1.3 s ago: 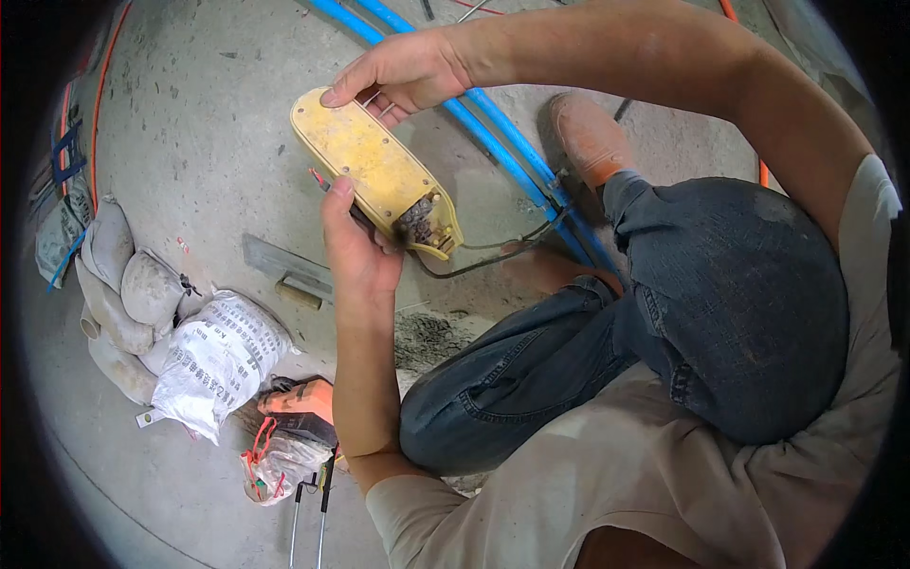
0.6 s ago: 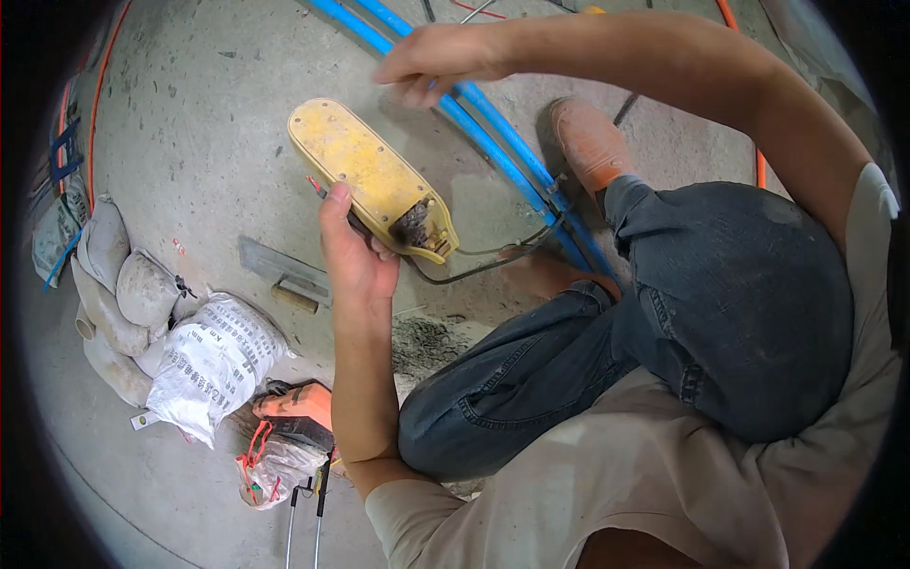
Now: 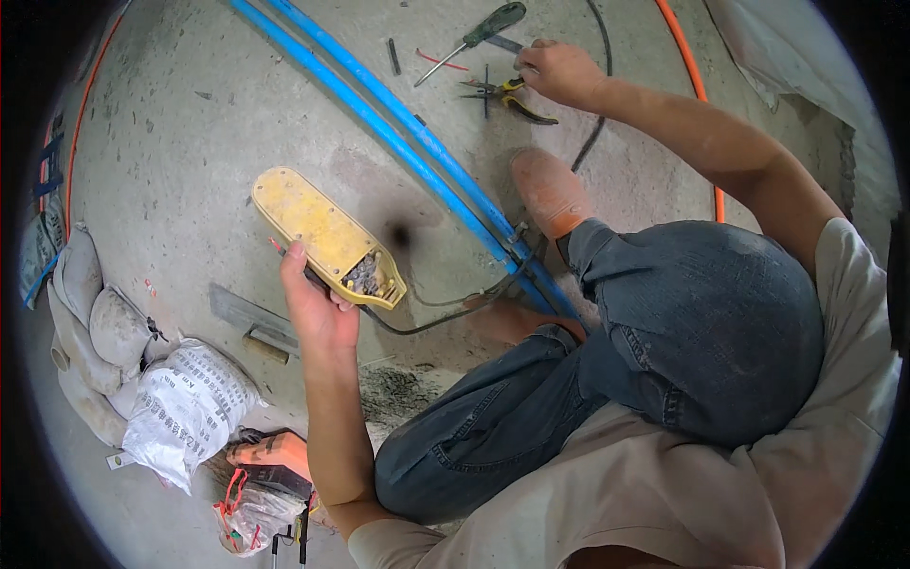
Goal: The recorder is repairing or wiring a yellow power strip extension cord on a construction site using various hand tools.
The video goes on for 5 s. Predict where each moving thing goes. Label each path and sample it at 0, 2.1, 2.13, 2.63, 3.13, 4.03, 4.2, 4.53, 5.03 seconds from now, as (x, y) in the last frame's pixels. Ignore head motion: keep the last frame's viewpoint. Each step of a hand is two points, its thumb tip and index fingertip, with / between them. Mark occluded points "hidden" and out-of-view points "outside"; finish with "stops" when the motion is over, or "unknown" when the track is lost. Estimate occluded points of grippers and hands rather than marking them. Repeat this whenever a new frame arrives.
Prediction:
yellow-handled utility knife: (520, 51) (441, 207) (443, 206) (433, 214) (437, 217) (442, 230) (442, 225) (443, 219) (457, 236)
black power cable: (405, 331) (404, 330) (405, 330) (403, 332) (407, 331) (427, 325) (427, 321) (423, 322) (417, 322)
left hand: (295, 242)/(317, 221) (287, 257)/(303, 225) (287, 256)/(303, 224) (288, 259)/(306, 222) (292, 259)/(310, 222) stops
right hand: (530, 72)/(525, 65) (504, 194)/(474, 170) (504, 193)/(475, 169) (497, 199)/(458, 170) (502, 201)/(462, 177) (507, 216)/(464, 191) (508, 212)/(465, 187) (508, 205)/(469, 181) (512, 228)/(474, 201)

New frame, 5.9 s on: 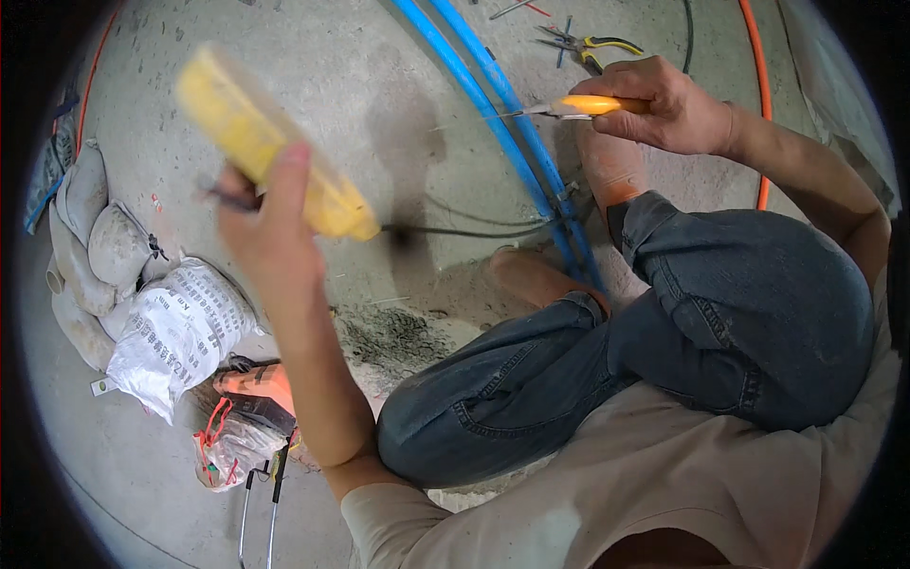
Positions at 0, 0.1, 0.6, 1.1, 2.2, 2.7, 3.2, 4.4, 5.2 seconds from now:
yellow power strip: (270, 142) (276, 133) (276, 188) (309, 176) (331, 169) (323, 174) (322, 172) (338, 169) (337, 174)
yellow-handled utility knife: (580, 107) (575, 95) (561, 88) (529, 135) (506, 146) (524, 139) (532, 139) (517, 117) (618, 23)
black power cable: (441, 232) (404, 252) (393, 262) (423, 241) (449, 247) (435, 248) (440, 246) stops
left hand: (298, 152)/(286, 144) (315, 165)/(288, 160) (291, 183)/(272, 191) (266, 198)/(293, 148) (289, 182)/(318, 143) (276, 183)/(307, 140) (276, 190)/(303, 142) (295, 180)/(324, 146) (291, 179)/(324, 138)
right hand: (600, 127)/(572, 96) (602, 117)/(578, 88) (584, 99)/(573, 78) (570, 151)/(536, 119) (551, 160)/(513, 126) (565, 155)/(529, 122) (573, 159)/(535, 122) (558, 148)/(520, 116) (614, 34)/(618, 9)

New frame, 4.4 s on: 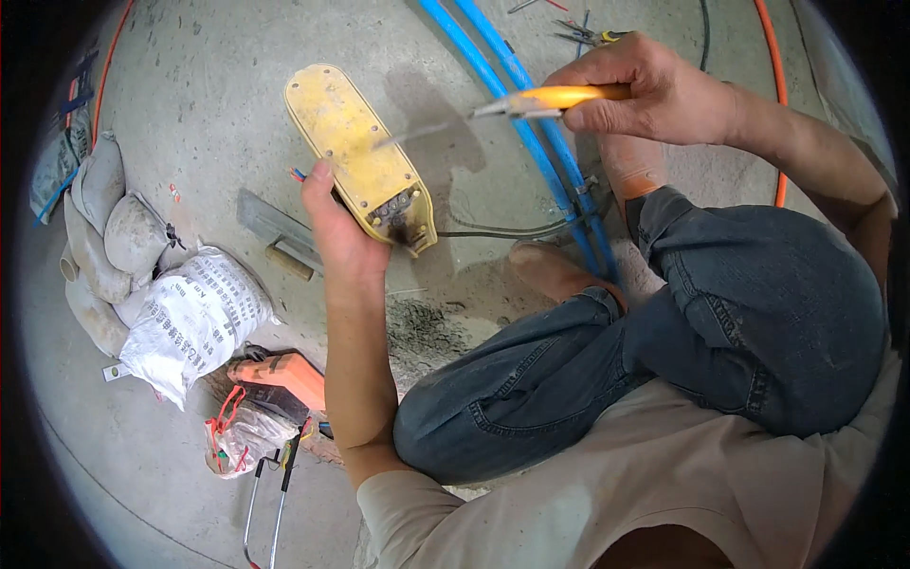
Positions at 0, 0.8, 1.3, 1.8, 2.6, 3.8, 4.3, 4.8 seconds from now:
yellow power strip: (360, 154) (359, 158) (361, 152) (380, 134) (496, 32) outside (474, 106) outside
yellow-handled utility knife: (540, 101) (638, 16) outside outside stops
black power cable: (466, 233) (464, 238) (469, 236) (483, 229) (437, 249) (436, 248) (474, 246) (465, 244)
left hand: (317, 163)/(346, 131) (312, 161)/(346, 123) (316, 165)/(348, 128) (349, 148)/(371, 122) (372, 159)/(375, 155) (368, 162)/(371, 149) (478, 163)/(466, 141) (428, 150)/(424, 140)
right hand: (580, 135)/(543, 104) (634, 28)/(638, 4) outside outside (534, 16)/(512, 9) outside (467, 76)/(446, 73) outside

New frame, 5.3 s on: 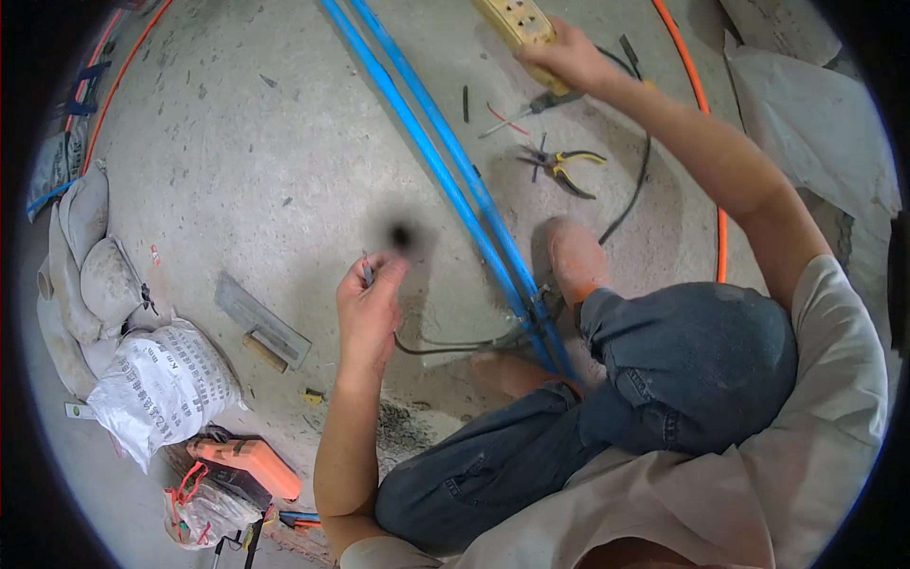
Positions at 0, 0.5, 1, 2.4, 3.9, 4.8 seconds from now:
yellow power strip: (523, 28) (438, 176) (425, 237) (450, 255) (447, 185) (461, 180)
black power cable: (427, 351) (424, 347) (422, 344) (427, 344) (415, 370) (420, 372)
left hand: (394, 265)/(394, 261) (381, 256)/(381, 244) (361, 259)/(371, 252) (378, 262)/(380, 249) (370, 270)/(382, 262) (397, 276)/(393, 258)
right hand: (514, 63)/(524, 54) (482, 221)/(460, 166) (479, 272)/(442, 214) (452, 255)/(432, 234) (456, 122)/(464, 156) (475, 108)/(492, 149)

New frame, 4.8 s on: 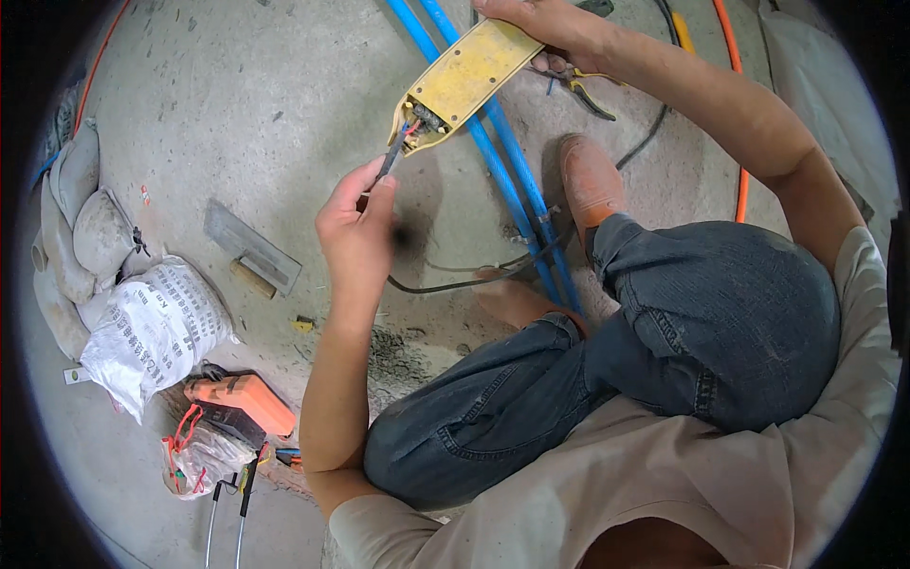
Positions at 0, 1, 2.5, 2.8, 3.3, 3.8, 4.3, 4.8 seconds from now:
yellow power strip: (466, 78) (469, 81) (470, 95) (477, 99) (473, 99) (483, 77) (478, 26) (477, 25)
black power cable: (412, 290) (418, 302) (414, 307) (418, 306) (414, 308) (425, 286) (461, 253) (480, 263)
left hand: (390, 181)/(386, 162) (393, 182)/(394, 160) (394, 185)/(391, 175) (399, 183)/(397, 178) (399, 189)/(399, 185) (423, 152)/(422, 146) (438, 78)/(439, 83) (445, 77)/(442, 80)
right hand: (485, 3)/(503, 48) (486, 1)/(499, 48) (474, 22)/(494, 68) (485, 35)/(505, 77) (480, 33)/(497, 77) (480, 16)/(496, 48) outside outside

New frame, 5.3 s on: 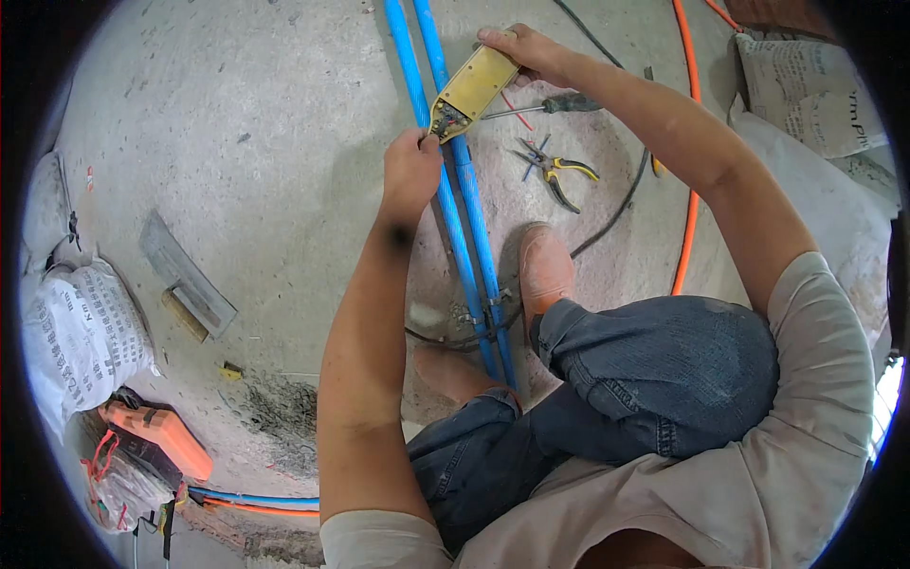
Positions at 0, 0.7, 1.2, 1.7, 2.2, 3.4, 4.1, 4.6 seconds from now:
green-handled screwdriver: (552, 105) (552, 105) (543, 106) (575, 133) (548, 109) (512, 104) (476, 83) (477, 66)
black power cable: (434, 341) (448, 343) (452, 347) stops
right hand: (476, 36)/(491, 49) (482, 48)/(505, 36) (549, 107)/(540, 86) (609, 150)/(604, 120) (592, 128)/(591, 95) (554, 106)/(543, 75) (496, 45)/(512, 18) (493, 17)/(528, 12)

